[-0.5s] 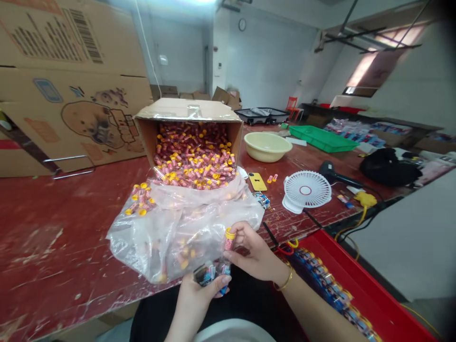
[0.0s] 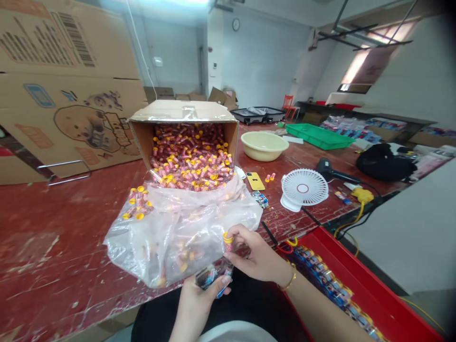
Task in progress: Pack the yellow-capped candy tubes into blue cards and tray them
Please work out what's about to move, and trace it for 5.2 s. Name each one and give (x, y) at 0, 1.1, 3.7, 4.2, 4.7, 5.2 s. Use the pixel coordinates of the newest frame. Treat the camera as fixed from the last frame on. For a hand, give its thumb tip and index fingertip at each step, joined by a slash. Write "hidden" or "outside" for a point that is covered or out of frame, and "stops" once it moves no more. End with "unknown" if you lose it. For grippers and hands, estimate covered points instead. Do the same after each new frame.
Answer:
stack of blue printed cards: (214, 276) (205, 270) (208, 282) (210, 274) stops
yellow-capped candy tube: (229, 242) (219, 273) hidden hidden hidden hidden
yellow-capped candy tube: hidden hidden hidden (233, 235) (224, 254) (228, 268)
left hand: (230, 275)/(225, 273) (222, 257)/(226, 258) (218, 269)/(223, 275) (229, 272)/(222, 270) (229, 266)/(229, 268) (226, 264)/(229, 263)
right hand: (231, 256)/(228, 244) (215, 304)/(221, 262) (199, 178)/(200, 175) (236, 232)/(237, 230) (228, 243)/(230, 243) (225, 290)/(226, 258)

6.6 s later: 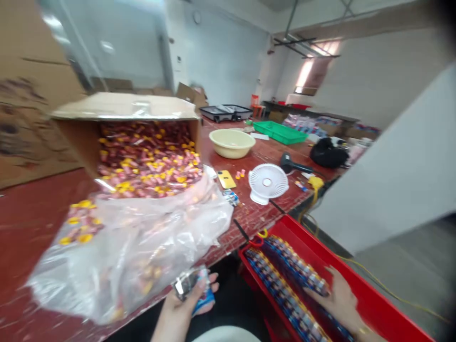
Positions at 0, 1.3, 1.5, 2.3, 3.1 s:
stack of blue printed cards: (195, 289) (172, 302) (173, 299) stops
yellow-capped candy tube: hidden (193, 259) (190, 265) (186, 290) (192, 287)
left hand: (206, 276)/(205, 271) (193, 291)/(192, 296) (196, 292)/(189, 297) (184, 278)/(192, 278) (190, 283)/(192, 274)
right hand: (304, 281)/(318, 265) (197, 256)/(195, 243) (193, 261)/(194, 250) (182, 324)/(183, 276) (187, 311)/(192, 276)

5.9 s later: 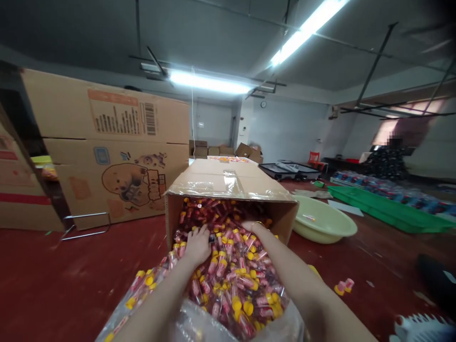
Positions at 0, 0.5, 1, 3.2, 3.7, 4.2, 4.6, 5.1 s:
stack of blue printed cards: hidden (211, 275) (194, 285) hidden hidden hidden hidden hidden
heap of yellow-capped candy tubes: (229, 266) (230, 275) (228, 292) (238, 338) stops
translucent plastic bag: (203, 323) (203, 323) (203, 323) outside hidden hidden hidden hidden
left hand: (209, 242)/(212, 232) (218, 278)/(217, 271) (204, 293)/(203, 284) unknown
right hand: (236, 215)/(237, 214) (227, 253)/(226, 250) unknown

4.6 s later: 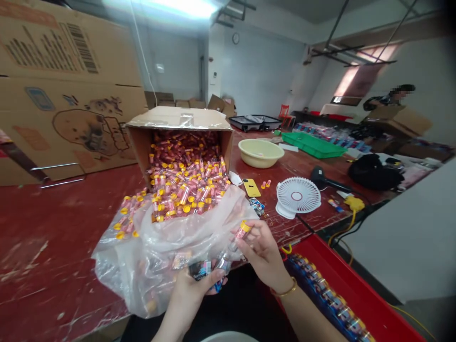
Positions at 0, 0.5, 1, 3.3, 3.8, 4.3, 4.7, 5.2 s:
stack of blue printed cards: (207, 273) (211, 274) (212, 272) (239, 284) (219, 280) (197, 275) (202, 274) (201, 274)
yellow-capped candy tube: (239, 237) (229, 247) (229, 267) (322, 276) hidden hidden hidden hidden
yellow-capped candy tube: hidden hidden hidden hidden (206, 204) (222, 231) (225, 234) (223, 239)
left hand: (224, 268)/(217, 264) (227, 266)/(225, 260) (231, 263)/(233, 262) (253, 275)/(252, 276) unknown
right hand: (238, 243)/(243, 228) (230, 250)/(236, 242) (226, 292)/(228, 256) (322, 276)/(319, 271) (205, 204)/(206, 198) (220, 240)/(226, 220) (220, 246)/(225, 237) (220, 248)/(227, 238)

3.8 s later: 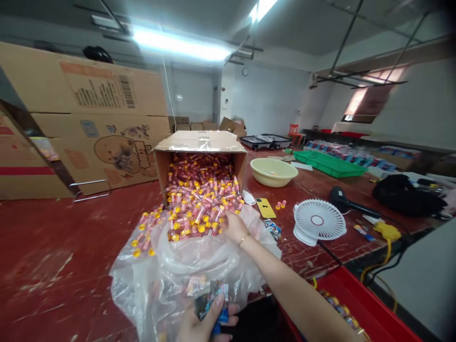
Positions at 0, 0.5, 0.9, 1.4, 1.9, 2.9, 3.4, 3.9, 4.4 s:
stack of blue printed cards: (239, 313) (217, 305) (221, 304) (220, 304) (222, 303) (227, 318) stops
yellow-capped candy tube: (223, 223) (243, 255) (246, 260) (244, 265) (239, 276) (251, 270) (251, 266) (252, 271) (242, 282)
right hand: (221, 224)/(223, 218) (242, 265)/(246, 244) (242, 273)/(246, 262) (241, 274)/(247, 264) (239, 282)/(240, 277) (250, 276)/(254, 267) (246, 273)/(254, 262) (251, 278)/(255, 273) (241, 278)/(248, 269)

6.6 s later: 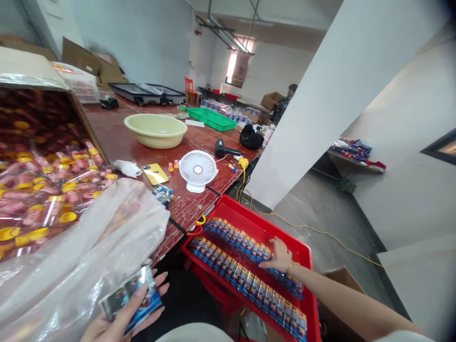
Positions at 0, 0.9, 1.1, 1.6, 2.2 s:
yellow-capped candy tube: hidden (60, 212) (35, 220) (5, 330) (57, 341)
right hand: (263, 263)/(269, 243) (38, 224)/(44, 208) (9, 227)/(29, 211) outside/(21, 316) outside/(35, 335)

